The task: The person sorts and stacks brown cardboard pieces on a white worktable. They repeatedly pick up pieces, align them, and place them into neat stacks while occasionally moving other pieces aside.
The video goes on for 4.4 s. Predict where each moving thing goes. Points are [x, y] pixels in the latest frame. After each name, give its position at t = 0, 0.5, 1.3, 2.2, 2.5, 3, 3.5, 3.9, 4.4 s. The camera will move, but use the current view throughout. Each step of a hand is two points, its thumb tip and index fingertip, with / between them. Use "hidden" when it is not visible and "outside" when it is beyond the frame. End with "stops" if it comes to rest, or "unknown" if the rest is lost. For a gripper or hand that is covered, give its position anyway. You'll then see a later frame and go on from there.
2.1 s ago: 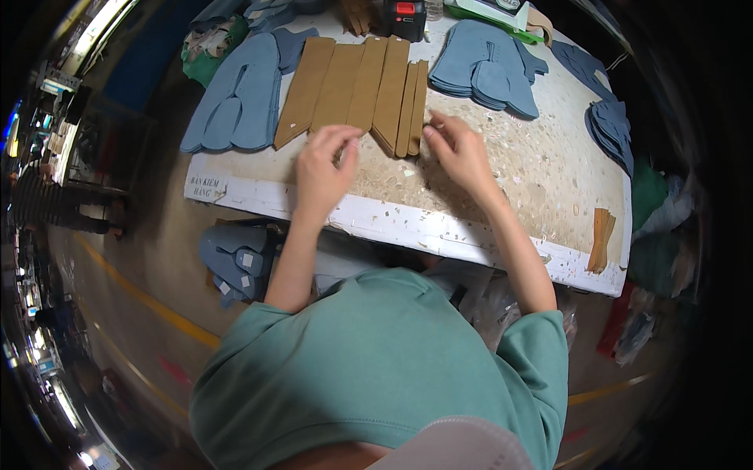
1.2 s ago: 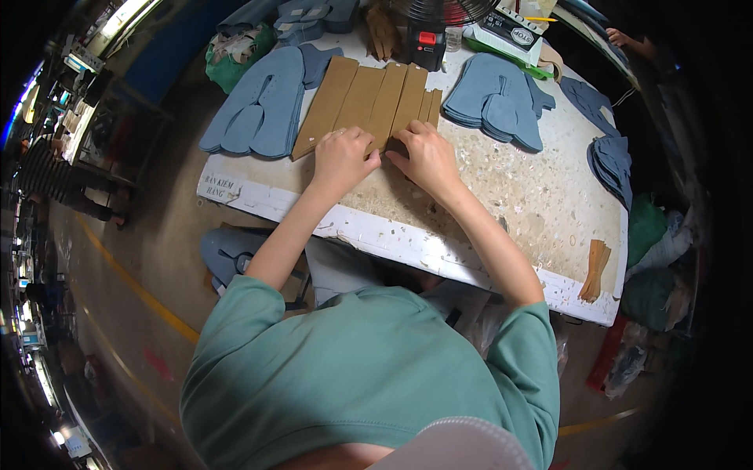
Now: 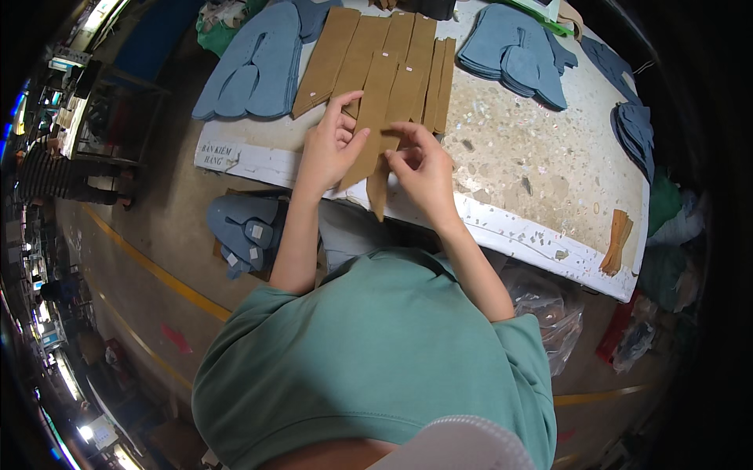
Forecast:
brown pointed strip: [371, 114] [416, 152] [469, 163] [476, 158] stops
brown pointed strip: [399, 117] [532, 205] [492, 172] stops
wide brown pointed strip: [326, 59] [326, 59] [326, 59] [326, 59] [327, 51] [322, 64] [448, 180] [552, 172] [510, 172]
wide brown pointed strip: [358, 59] [358, 59] [358, 59] [358, 59] [358, 59] [358, 59] [358, 59] [358, 59] [379, 73]
stack of small orange-brown pieces: [616, 242] [616, 242] [616, 242] [628, 241] [630, 257] stops
left hand: [365, 132]/[361, 113] [406, 109]/[424, 93] [446, 191]/[455, 166] [315, 80]/[299, 74] [314, 79]/[301, 69] [311, 57]/[325, 41] [337, 127]/[338, 131] [349, 84]/[329, 74] [353, 75]/[343, 55]
right hand: [389, 155]/[393, 127] [534, 189]/[533, 152] [493, 193]/[498, 165] [624, 245]/[642, 243] [602, 222]/[609, 213] [542, 150]/[535, 134] [457, 186]/[464, 125] [558, 166]/[573, 125] [517, 200]/[526, 171]

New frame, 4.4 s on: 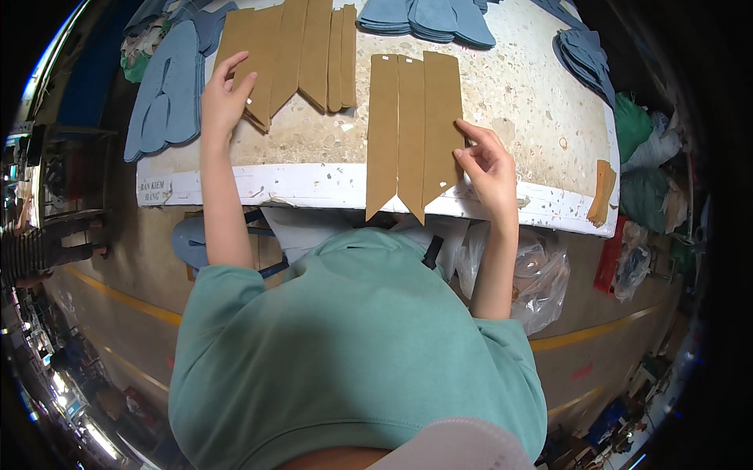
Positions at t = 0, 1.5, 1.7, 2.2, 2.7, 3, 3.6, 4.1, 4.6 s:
wide brown pointed strip: [261, 68] [450, 129] [456, 132] [482, 141] [478, 142] [487, 156] stops
narrow brown strip: [334, 60] [334, 60] [334, 60] [334, 60] [334, 60] [334, 60] [334, 54] [395, 108] [403, 153]
narrow brown strip: [348, 56] [348, 56] [348, 56] [348, 56] [348, 56] [348, 56] [349, 49] [417, 112] [416, 153]
left hand: [256, 73]/[244, 57] [429, 188]/[434, 157] [424, 188]/[430, 157] [388, 181]/[395, 151] [321, 118]/[327, 102] [317, 102]/[314, 92] [326, 74]/[323, 68] [422, 175]/[422, 165] [386, 92]/[377, 87]
right hand: [459, 154]/[462, 122] [456, 135]/[458, 121] [471, 133]/[465, 114] [489, 147]/[493, 119] [475, 143]/[477, 120] [434, 103]/[431, 95] [357, 100]/[357, 91] [463, 158]/[468, 153] [439, 104]/[444, 100]

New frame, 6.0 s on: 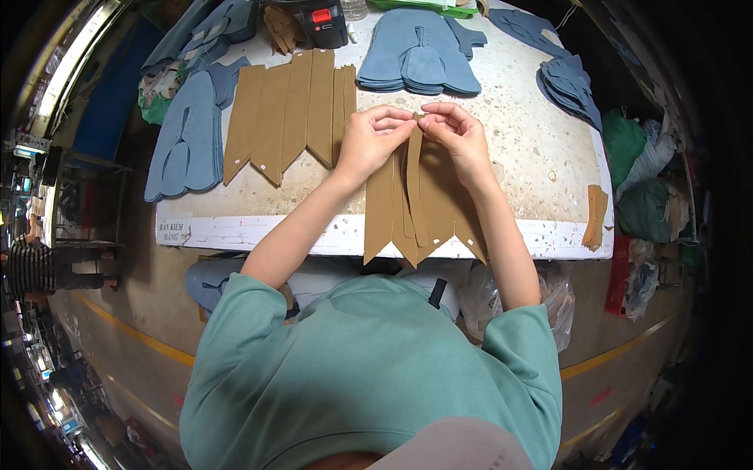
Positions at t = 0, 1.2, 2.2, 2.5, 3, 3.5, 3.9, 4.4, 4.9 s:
wide brown pointed strip: [439, 192] [439, 192] [439, 192] [439, 192] [439, 192] [439, 192] [439, 192] [439, 192] [498, 180]
wide brown pointed strip: [466, 211] [466, 211] [466, 211] [466, 211] [466, 211] [475, 169] [438, 183] [436, 184] [492, 174]
narrow brown strip: [414, 176] [515, 187] [505, 186] stops
narrow brown strip: [416, 176] [516, 186] [505, 186] stops
left hand: [411, 124]/[410, 117] [521, 239]/[526, 253] [439, 185]/[443, 187] [421, 176]/[425, 173] [432, 244]/[439, 213] [419, 245]/[427, 232] [401, 231]/[414, 219] [397, 231]/[409, 224] [396, 231]/[406, 228]
right hand: [425, 123]/[424, 107] [510, 131]/[509, 128] [396, 61]/[398, 58] [392, 43]/[393, 39] [490, 186]/[504, 159] [487, 187]/[488, 166] [445, 203]/[451, 171] [464, 190]/[473, 160] [510, 181]/[501, 152]

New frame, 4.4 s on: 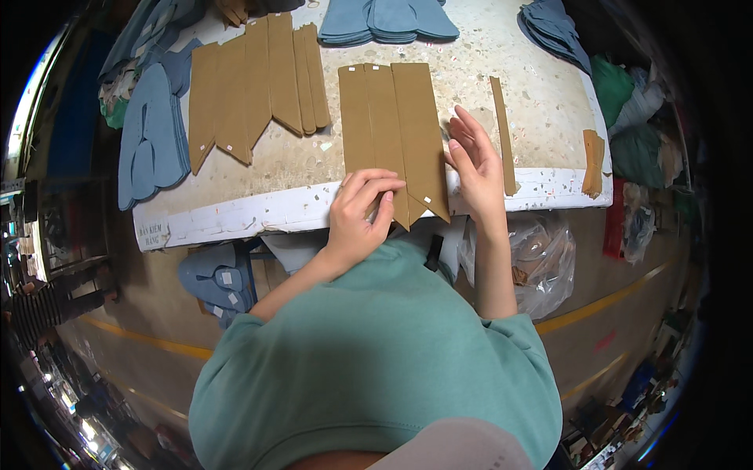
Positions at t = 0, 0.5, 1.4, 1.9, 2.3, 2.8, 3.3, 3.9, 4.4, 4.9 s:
brown pointed strip: [356, 129] [356, 129] [356, 129] [360, 151] [362, 132] [359, 147] [353, 144] [366, 142] [510, 126] [557, 141]
brown pointed strip: [386, 129] [386, 129] [386, 129] [394, 142] [375, 202] [373, 174] [368, 169] [377, 169] [510, 142] [556, 155]
wide brown pointed strip: [415, 208] [485, 127] [532, 144] stops
wide brown pointed strip: [420, 137] [482, 122] [531, 140] stops
left hand: [384, 193]/[397, 184] [383, 193]/[394, 189] [325, 186]/[315, 149] [366, 175]/[348, 144] [354, 177]/[334, 138] [351, 182]/[334, 141] [351, 180]/[333, 138] [355, 187]/[343, 146] [412, 200]/[420, 188] [409, 201]/[416, 190]
right hand: [452, 141]/[458, 108] [501, 128]/[488, 98] [456, 147]/[458, 107] [405, 158]/[403, 124] [383, 151]/[380, 120] [391, 157]/[390, 123] [372, 136]/[373, 115] [377, 155]/[385, 115] [519, 132]/[504, 107] [561, 154]/[561, 136]

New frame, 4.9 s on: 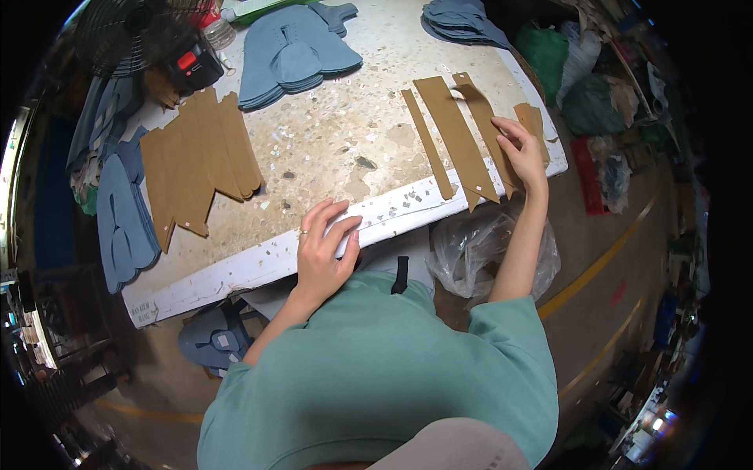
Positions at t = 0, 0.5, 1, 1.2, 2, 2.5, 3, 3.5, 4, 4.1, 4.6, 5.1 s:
brown pointed strip: [489, 127] [482, 111] [485, 130] stops
brown pointed strip: [493, 141] [483, 117] [486, 134] stops
brown pointed strip: [198, 153] [198, 153] [198, 153] [199, 148] [172, 138] [164, 224] [224, 82] [286, 201] [292, 205] [290, 206] [285, 208] [277, 199]
brown pointed strip: [220, 141] [220, 141] [220, 141] [219, 141] [220, 132] [221, 86] [302, 68] [326, 192] [324, 190] [326, 190] [330, 191] [305, 168]
left hand: [353, 234]/[356, 222] [355, 235]/[356, 223] [165, 205]/[165, 201] [215, 192]/[207, 182] [155, 153]/[152, 150] [108, 152]/[112, 143] [200, 87]/[205, 72] [316, 274]/[313, 245] [310, 236]/[298, 211] [307, 236]/[295, 212] [313, 261]/[305, 240] [161, 218]/[155, 211]
right hand: [499, 139]/[494, 121] [484, 122]/[488, 101] [343, 115]/[335, 97] [237, 169]/[238, 163] [236, 183]/[231, 167] [215, 46]/[220, 39] [312, 35]/[312, 26] [361, 221]/[354, 212] [329, 166]/[329, 131] [329, 161]/[328, 127] [335, 174]/[326, 156] [259, 173]/[255, 159]

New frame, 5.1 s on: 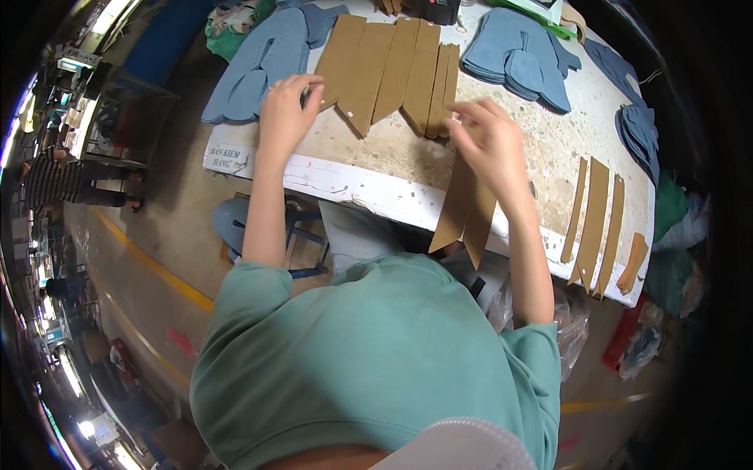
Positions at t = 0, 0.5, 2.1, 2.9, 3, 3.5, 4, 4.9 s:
wide brown pointed strip: [337, 56] [334, 60] [346, 148] [508, 188] [509, 190] stops
wide brown pointed strip: [364, 76] [368, 58] [514, 208] [542, 197] [542, 201] [539, 201] [546, 172] [546, 172]
narrow brown strip: [438, 90] [438, 90] [438, 90] [438, 90] [438, 90] [438, 90] [439, 86] [465, 149]
narrow brown strip: [451, 82] [451, 82] [451, 82] [451, 82] [451, 82] [451, 82] [452, 88] [491, 165]
left hand: [322, 90]/[320, 80] [324, 87]/[308, 78] [353, 102]/[374, 109] [494, 221]/[504, 187] [495, 226]/[506, 191] [429, 136]/[433, 121] [428, 137]/[430, 121] [470, 201]/[474, 198]
right hand: [455, 127]/[456, 113] [353, 115]/[354, 105] [524, 182]/[514, 158] [544, 231]/[552, 203] [544, 237]/[551, 209] [547, 219]/[553, 201] [465, 147]/[464, 130] [508, 224]/[508, 214]

